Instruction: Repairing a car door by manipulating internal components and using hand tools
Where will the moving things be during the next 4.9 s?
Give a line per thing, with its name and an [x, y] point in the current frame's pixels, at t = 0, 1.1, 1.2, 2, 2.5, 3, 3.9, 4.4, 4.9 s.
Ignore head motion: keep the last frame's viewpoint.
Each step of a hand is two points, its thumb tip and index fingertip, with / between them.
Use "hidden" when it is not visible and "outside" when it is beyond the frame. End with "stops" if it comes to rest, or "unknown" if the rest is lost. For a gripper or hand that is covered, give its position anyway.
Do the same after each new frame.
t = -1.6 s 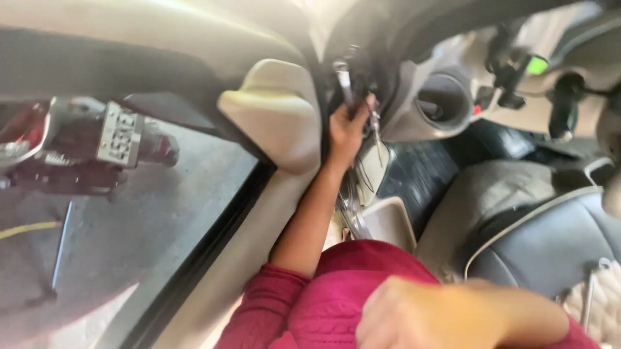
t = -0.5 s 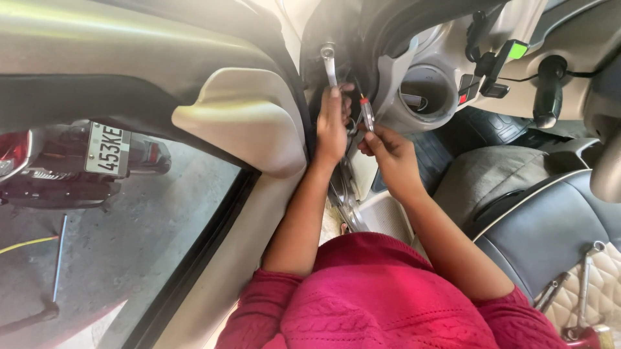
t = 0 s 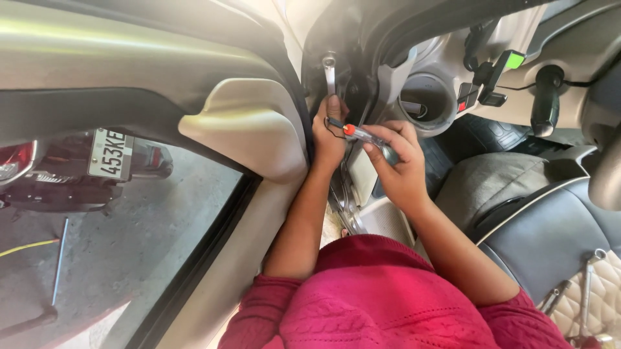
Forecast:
circuit test light with red cap and black wire: [367, 137] [360, 130] [360, 127] [348, 134] [361, 125] [417, 120] stops
right hand: [365, 144]/[365, 127] [358, 135]/[353, 119] [354, 128]/[352, 112] [345, 142]/[346, 123] [352, 129]/[360, 115] [419, 121]/[419, 115] [421, 115]/[417, 117] stops

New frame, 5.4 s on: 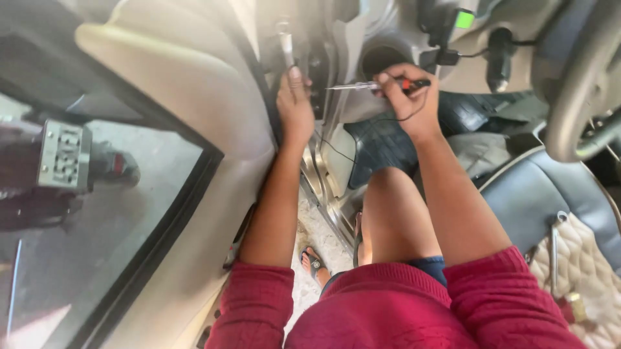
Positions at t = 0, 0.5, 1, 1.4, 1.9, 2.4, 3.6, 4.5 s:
silver offset ring wrench: [292, 64] [290, 66] [300, 106] [316, 174] [303, 188] [306, 165] [311, 148] [305, 122]
circuit test light with red cap and black wire: [382, 86] [383, 90] [383, 91] [380, 145] [351, 156] [378, 91] [371, 94] [369, 94]
left hand: [290, 73]/[306, 77] [290, 74]/[310, 94] [300, 111]/[316, 131] [316, 178]/[328, 191] [313, 187]/[314, 197] [310, 168]/[327, 176] [315, 151]/[322, 152] [307, 127]/[317, 132]
right hand: [380, 75]/[378, 82] [378, 84]/[379, 83] [380, 85]/[380, 85] [370, 146]/[368, 140] [351, 164]/[350, 152] [381, 86]/[377, 85] [370, 86]/[370, 90] [368, 83]/[369, 87]

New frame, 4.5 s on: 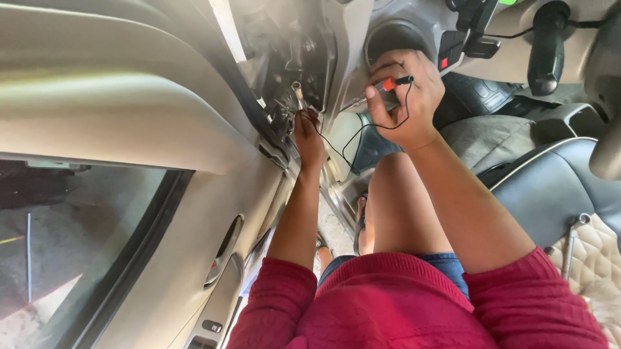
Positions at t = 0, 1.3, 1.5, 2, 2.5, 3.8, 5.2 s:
left hand: [303, 114]/[314, 120] [304, 115]/[315, 127] [295, 115]/[305, 117] [305, 114]/[316, 127] [301, 114]/[311, 112] [296, 116]/[304, 117] [300, 107]/[309, 106]

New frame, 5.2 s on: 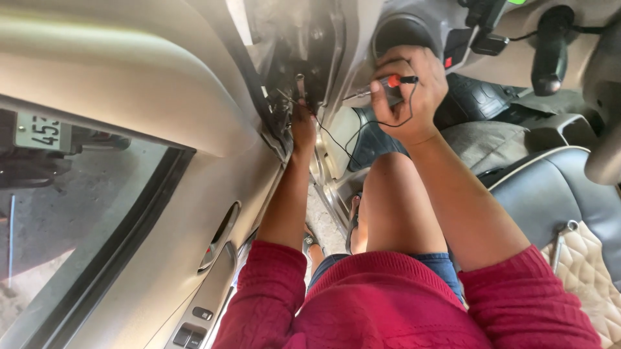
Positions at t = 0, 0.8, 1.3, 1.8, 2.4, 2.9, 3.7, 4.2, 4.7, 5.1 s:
silver offset ring wrench: [302, 100] [305, 103] [305, 103] [308, 107] [313, 108] [308, 107] [313, 111] [310, 111] [310, 110] [317, 109]
left hand: [302, 103]/[310, 103] [303, 110]/[316, 133] [306, 109]/[321, 122] [305, 118]/[318, 135] [315, 122]/[325, 137] [309, 118]/[323, 128] [315, 126]/[323, 132] [315, 126]/[323, 127] [314, 125]/[321, 127] [322, 125]/[329, 133]

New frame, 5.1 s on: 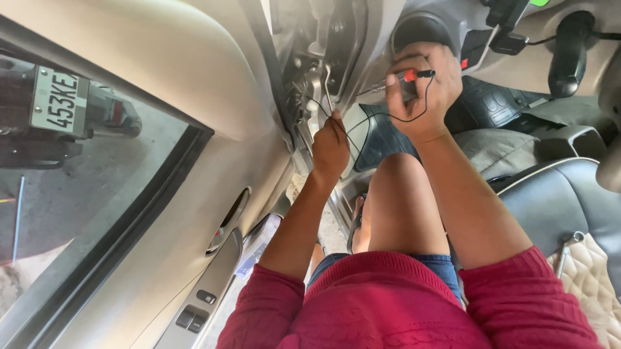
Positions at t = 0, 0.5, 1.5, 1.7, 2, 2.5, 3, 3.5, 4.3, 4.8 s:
circuit test light with red cap and black wire: [392, 80] [392, 82] [393, 82] [393, 83] [381, 103] [317, 140] [313, 114] stops
left hand: [334, 118]/[341, 128] [335, 115]/[334, 124] [328, 107]/[340, 111] [328, 106]/[337, 111] [332, 107]/[330, 108] [334, 119]/[341, 117] [338, 112]/[337, 104] [330, 114]/[331, 111] [297, 123]/[297, 120] [326, 116]/[325, 117]
right hand: [391, 71]/[393, 74] [392, 72]/[395, 73] [394, 72]/[395, 73] [394, 74]/[394, 75] [382, 104]/[382, 94] [311, 139]/[304, 130] [308, 123]/[305, 117] [313, 124]/[308, 118] [308, 125]/[306, 116] [307, 127]/[306, 118]

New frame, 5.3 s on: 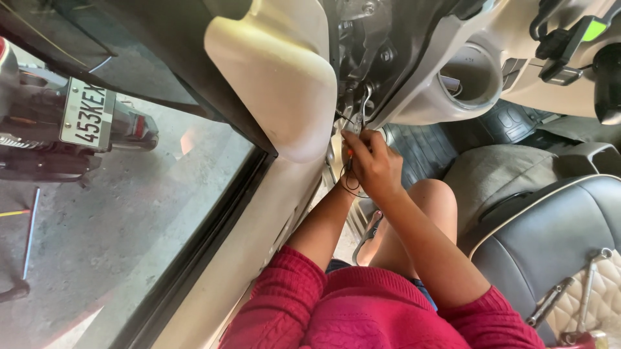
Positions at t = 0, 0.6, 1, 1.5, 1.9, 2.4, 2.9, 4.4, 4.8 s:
circuit test light with red cap and black wire: [353, 130] [358, 128] [352, 127] [355, 127] [361, 144] [382, 165] [374, 147] [358, 119] [361, 119]
left hand: [371, 131]/[367, 131] [368, 136]/[363, 133] [369, 134]/[363, 129] [365, 134]/[356, 119] [351, 130]/[349, 116] [365, 123]/[365, 118] [358, 127]/[366, 127] [359, 132]/[363, 126] [356, 132]/[364, 126]
right hand: [354, 143]/[347, 134] [357, 142]/[349, 133] [352, 144]/[348, 134] [354, 144]/[348, 133] [358, 156]/[350, 142] [376, 174]/[380, 158] [370, 155]/[370, 143] [368, 127]/[360, 114] [367, 128]/[362, 114]

